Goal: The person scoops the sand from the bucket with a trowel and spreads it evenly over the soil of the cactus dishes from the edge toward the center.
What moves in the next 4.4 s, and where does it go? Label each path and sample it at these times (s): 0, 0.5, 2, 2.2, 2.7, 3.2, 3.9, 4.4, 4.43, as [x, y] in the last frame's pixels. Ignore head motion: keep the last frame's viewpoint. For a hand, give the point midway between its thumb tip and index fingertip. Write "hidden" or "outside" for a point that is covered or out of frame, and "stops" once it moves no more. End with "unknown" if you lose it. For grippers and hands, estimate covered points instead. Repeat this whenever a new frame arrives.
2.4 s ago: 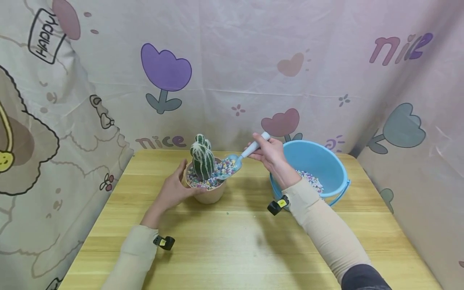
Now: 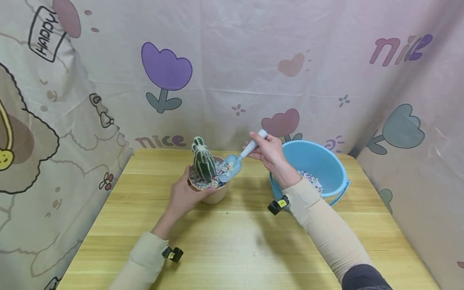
light blue trowel: [241, 156] [243, 156] [246, 153] [252, 150] [287, 133] [309, 139] [314, 155] [310, 158] [310, 158]
left hand: [200, 178] [194, 176] [200, 177] [200, 178] [198, 187] [225, 194] [260, 171] [270, 169] [270, 169]
right hand: [246, 135] [248, 135] [255, 129] [263, 124] [304, 109] [327, 115] [311, 136] [306, 143] [306, 143]

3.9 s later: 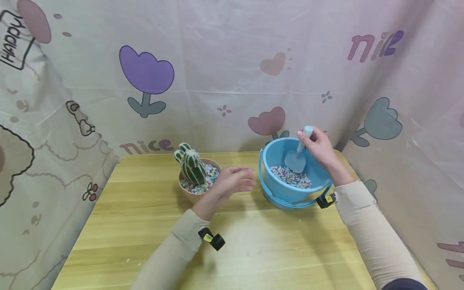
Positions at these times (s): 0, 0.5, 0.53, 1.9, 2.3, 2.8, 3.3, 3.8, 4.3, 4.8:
light blue trowel: [299, 151] [296, 154] [296, 154] [293, 166] [292, 168] [294, 167] [298, 163] [302, 157] [301, 154] [297, 152]
left hand: [248, 171] [258, 168] [258, 168] stops
right hand: [297, 133] [291, 140] [291, 140] [290, 149] [290, 149] [291, 148] [296, 143] [305, 136] [307, 135] [307, 131]

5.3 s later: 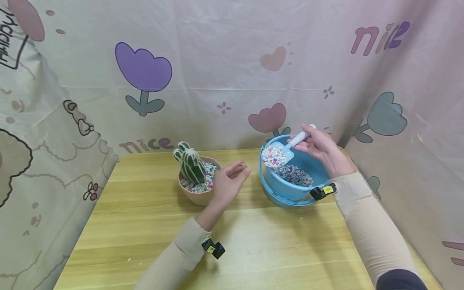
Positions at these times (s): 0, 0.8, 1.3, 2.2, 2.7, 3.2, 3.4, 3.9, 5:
light blue trowel: [288, 147] [261, 146] [248, 146] [237, 150] [234, 152] stops
left hand: [243, 165] [193, 147] [169, 156] [178, 176] [182, 179] stops
right hand: [300, 125] [275, 126] [261, 125] [249, 129] [246, 129] [244, 130] stops

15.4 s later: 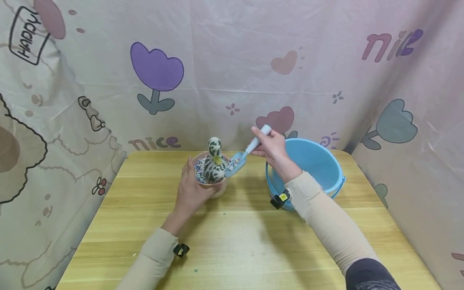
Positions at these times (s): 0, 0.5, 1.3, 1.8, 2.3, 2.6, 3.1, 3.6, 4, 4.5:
light blue trowel: [246, 153] [248, 154] [244, 153] [242, 152] [243, 152] [244, 151] [250, 150] [265, 143] [294, 133] [309, 139]
right hand: [249, 129] [252, 129] [245, 128] [242, 125] [244, 126] [245, 125] [253, 124] [276, 119] [309, 110] [322, 117]

